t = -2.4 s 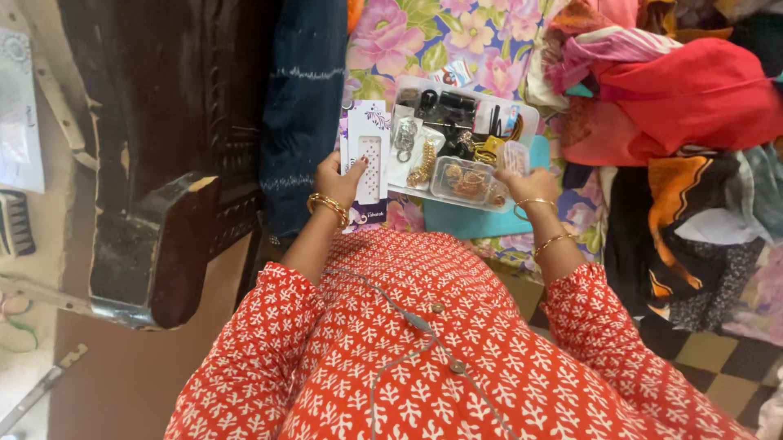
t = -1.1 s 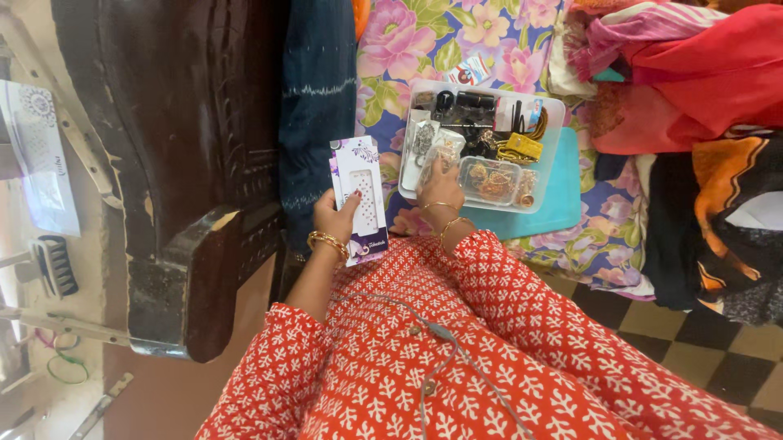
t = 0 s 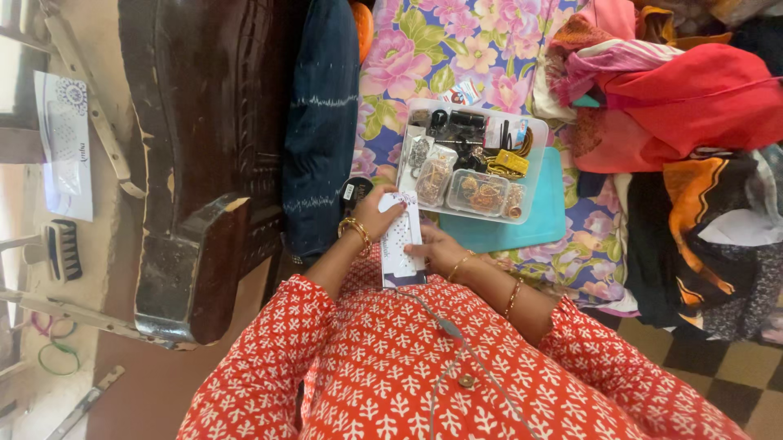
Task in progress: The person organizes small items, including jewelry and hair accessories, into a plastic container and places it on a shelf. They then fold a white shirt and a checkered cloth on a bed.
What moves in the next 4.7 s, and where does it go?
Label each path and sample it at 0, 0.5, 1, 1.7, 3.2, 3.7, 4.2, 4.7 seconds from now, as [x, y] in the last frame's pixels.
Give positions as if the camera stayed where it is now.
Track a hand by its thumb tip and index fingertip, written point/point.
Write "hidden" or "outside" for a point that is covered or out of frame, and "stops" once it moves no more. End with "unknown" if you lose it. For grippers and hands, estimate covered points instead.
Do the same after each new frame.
white and purple bindi packets: [401, 238] [407, 154] [402, 140] [457, 109] [499, 134] [502, 125] stops
round black compact: [356, 192] [356, 192] [351, 189] [361, 186] [438, 143] [446, 134] [435, 130] [436, 128]
left hand: [403, 207]/[395, 193] [395, 211]/[386, 203] [371, 211]/[365, 207] [358, 207]/[357, 175] [438, 174]/[429, 129] [437, 164]/[445, 123] [432, 174]/[436, 139] [448, 188]/[447, 140]
right hand: [407, 246]/[402, 235] [412, 163]/[425, 155] [414, 161]/[422, 151] [481, 143]/[482, 142] [491, 146]/[482, 136] [484, 165]/[495, 130] [487, 166]/[492, 136] [489, 182]/[497, 155]

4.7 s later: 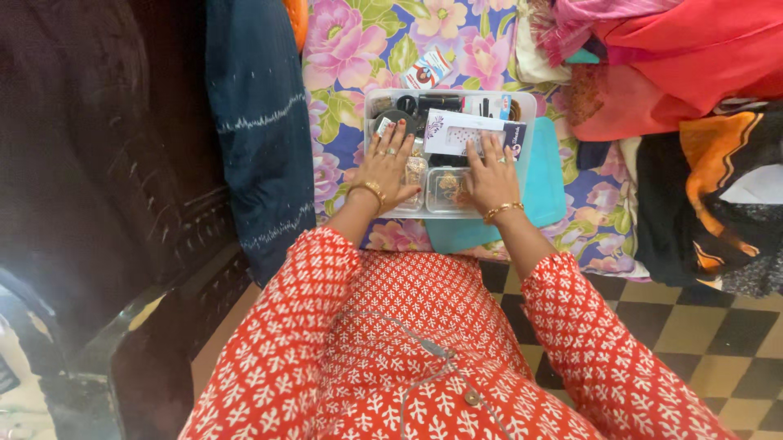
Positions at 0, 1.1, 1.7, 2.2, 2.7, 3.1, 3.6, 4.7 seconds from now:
clear plastic storage container: [449, 154] [429, 138] [441, 138] stops
turquoise plastic lid: [504, 196] [595, 193] [453, 171] [436, 154] [444, 145] [443, 139] stops
left hand: [420, 189]/[409, 132] [362, 203]/[352, 187] [402, 153]/[396, 143] [372, 139]/[346, 136] [376, 131]/[354, 118] [377, 122]/[360, 75] [372, 113]/[358, 78] [373, 121]/[366, 75]
right hand: [467, 171]/[472, 140] [631, 206]/[641, 195] [452, 138]/[457, 103] [495, 173]/[523, 163] [509, 139]/[529, 125] [513, 101]/[529, 81] [511, 66]/[524, 63] [510, 104]/[525, 78]

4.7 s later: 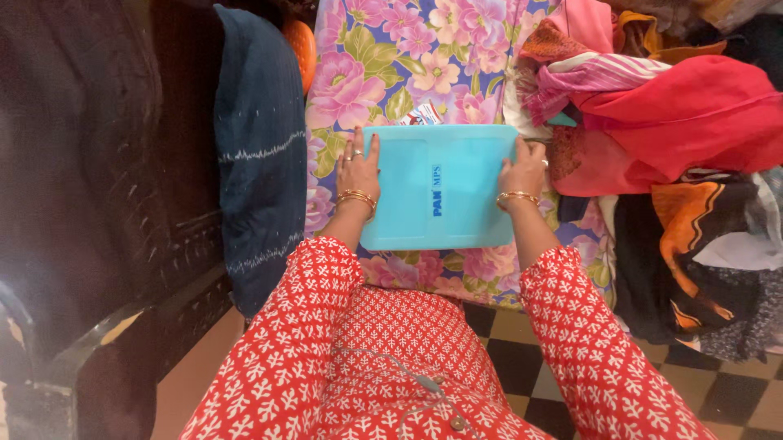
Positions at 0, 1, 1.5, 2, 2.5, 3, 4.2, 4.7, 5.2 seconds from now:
clear plastic storage container: [438, 188] [438, 188] [438, 188] [438, 188] [438, 188] [438, 188] [424, 197] [421, 271] outside
turquoise plastic lid: [438, 187] [437, 199] [436, 190] [438, 198] [439, 193] [434, 188] [423, 197] [416, 291] outside
left hand: [374, 170]/[371, 128] [382, 246]/[365, 174] [377, 241]/[355, 220] [378, 250]/[355, 192] [374, 233]/[389, 146] [368, 228]/[385, 143] [369, 190]/[365, 195] [328, 291]/[344, 274] outside
right hand: [504, 162]/[519, 140] [491, 244]/[513, 184] [496, 239]/[503, 233] [496, 247]/[521, 194] [494, 221]/[504, 142] [477, 212]/[483, 134] [484, 216]/[474, 218] [513, 261]/[497, 257] [479, 354]/[463, 332]

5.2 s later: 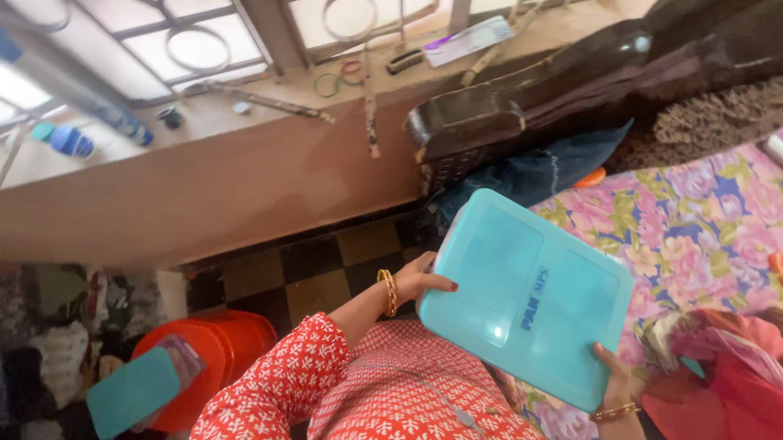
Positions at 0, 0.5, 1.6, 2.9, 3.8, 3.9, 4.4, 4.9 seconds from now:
clear plastic storage container: [529, 299] [287, 304] outside outside stops
turquoise plastic lid: [529, 297] [271, 304] outside outside stops
black hair claw clip: [171, 119] [171, 119] [171, 119] [171, 119] [171, 119] [171, 119] [98, 72] [88, 66]
left hand: [452, 287]/[450, 263] [190, 319]/[221, 301] outside outside outside outside outside outside
right hand: [596, 341]/[586, 333] [397, 316]/[382, 302] outside/[0, 308] [84, 287]/[91, 290] [137, 118]/[142, 122] [109, 94]/[117, 96] [80, 73]/[70, 55] [64, 70]/[67, 51]

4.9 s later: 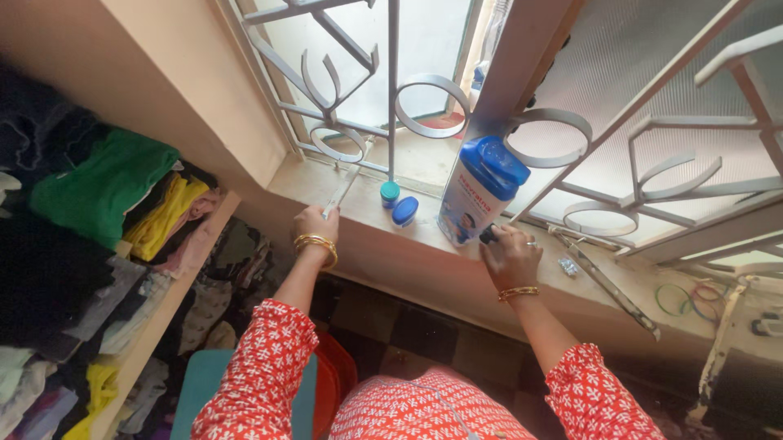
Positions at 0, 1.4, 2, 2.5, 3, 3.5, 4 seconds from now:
black hair claw clip: [489, 235] [498, 269] [537, 298] [616, 291] [646, 240] [671, 229] [671, 229]
frosted window with metal stay: [355, 67] [360, 46] [375, 129] stops
small silver foil pill pack: [569, 265] [569, 265] [569, 265] [569, 265] [569, 265] [569, 265] [598, 267]
left hand: [337, 207]/[326, 216] [348, 203]/[326, 212] [523, 304]/[519, 288] [564, 329]/[556, 307] [556, 338]/[549, 331] [551, 340]/[545, 332] [555, 349]/[548, 341]
right hand: [482, 246]/[495, 229] [505, 269]/[507, 264] [543, 304]/[536, 291] [606, 309]/[607, 290] [635, 246]/[635, 239] [660, 248]/[664, 246] [602, 265]/[612, 271]

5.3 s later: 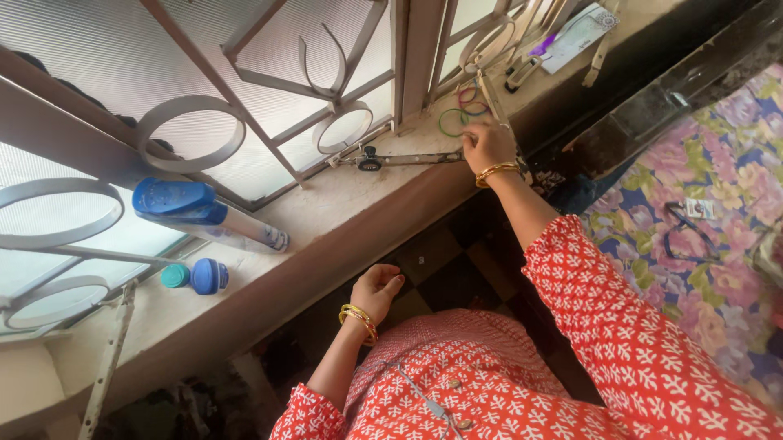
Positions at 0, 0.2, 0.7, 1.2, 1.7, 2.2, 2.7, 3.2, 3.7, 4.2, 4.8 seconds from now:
thin green bangles: [454, 122] [455, 124] [430, 162] [354, 243] [409, 253] [474, 185] [484, 187] [475, 183] [477, 202] [474, 190] [472, 174]
thin pink and blue bangles: [472, 99] [472, 99] [472, 99] [460, 108] [473, 140] [479, 174] [487, 178] [486, 168] [479, 190] [481, 177] [473, 165]
left hand: [400, 277]/[395, 270] [408, 277]/[404, 268] [405, 220]/[393, 204] [351, 238]/[347, 239] [403, 254]/[405, 244] [466, 182]/[466, 177] [475, 194]/[480, 191] [476, 193]/[480, 201] [462, 214]/[466, 214] [459, 210]/[464, 212] [434, 208]/[431, 198]
right hand: [466, 136]/[467, 131] [462, 135]/[462, 138] [444, 157]/[439, 161] [462, 135]/[456, 127] [471, 144]/[471, 141] [513, 179]/[521, 177] [529, 197]/[536, 194] [541, 191]/[548, 188] [506, 195]/[492, 206] [500, 194]/[496, 201] [492, 192]/[484, 183]

